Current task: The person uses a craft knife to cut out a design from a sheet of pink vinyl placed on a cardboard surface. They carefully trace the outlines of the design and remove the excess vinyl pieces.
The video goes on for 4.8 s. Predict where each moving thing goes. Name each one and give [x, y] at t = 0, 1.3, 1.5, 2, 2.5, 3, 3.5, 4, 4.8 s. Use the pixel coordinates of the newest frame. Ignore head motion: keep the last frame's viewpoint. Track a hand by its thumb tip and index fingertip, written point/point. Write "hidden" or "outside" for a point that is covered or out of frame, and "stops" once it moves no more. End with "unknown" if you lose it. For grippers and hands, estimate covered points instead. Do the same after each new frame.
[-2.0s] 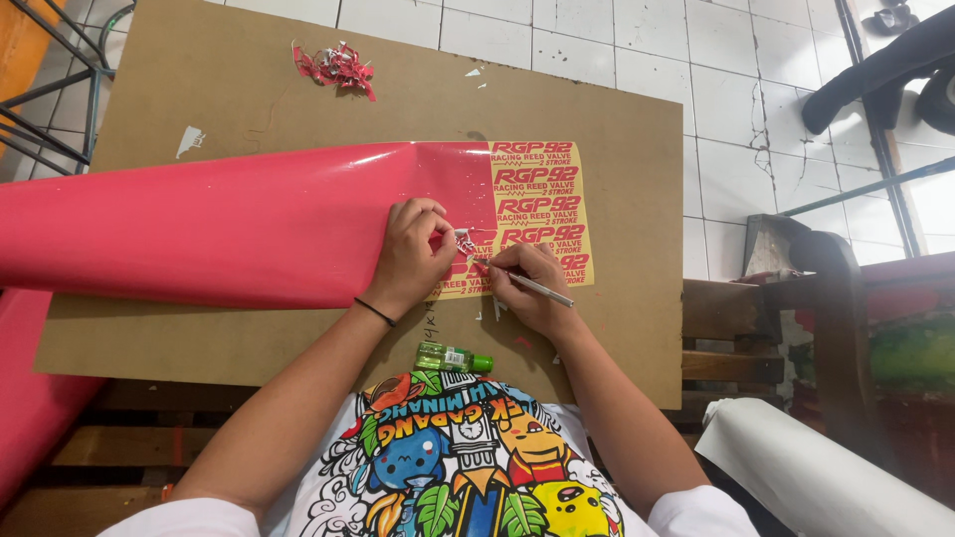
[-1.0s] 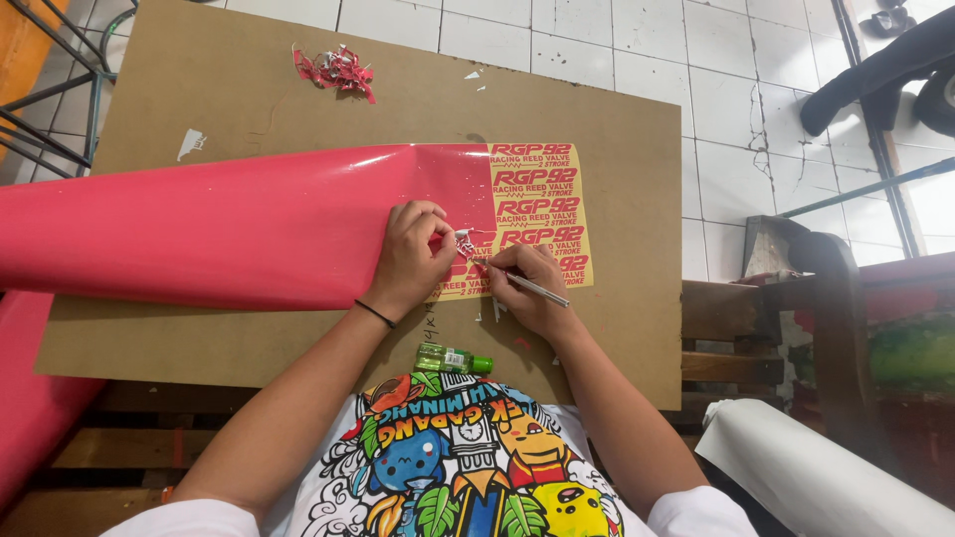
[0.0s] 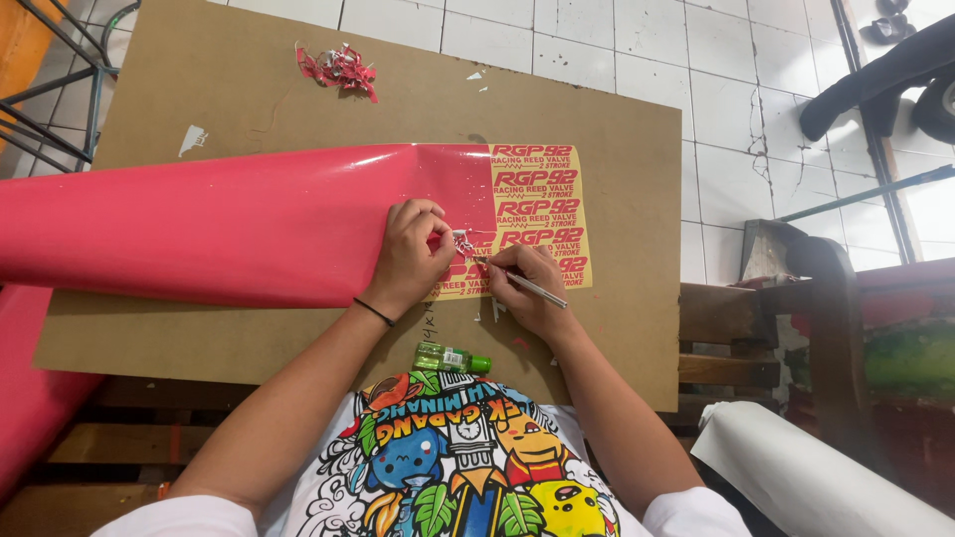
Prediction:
right hand: [492, 268]/[493, 262] [485, 273]/[485, 267] [486, 274]/[486, 266] [491, 268]/[492, 261] [488, 271]/[490, 264] [491, 271]/[492, 264] [484, 270]/[484, 263] [485, 270]/[486, 262] [505, 253]/[506, 247]

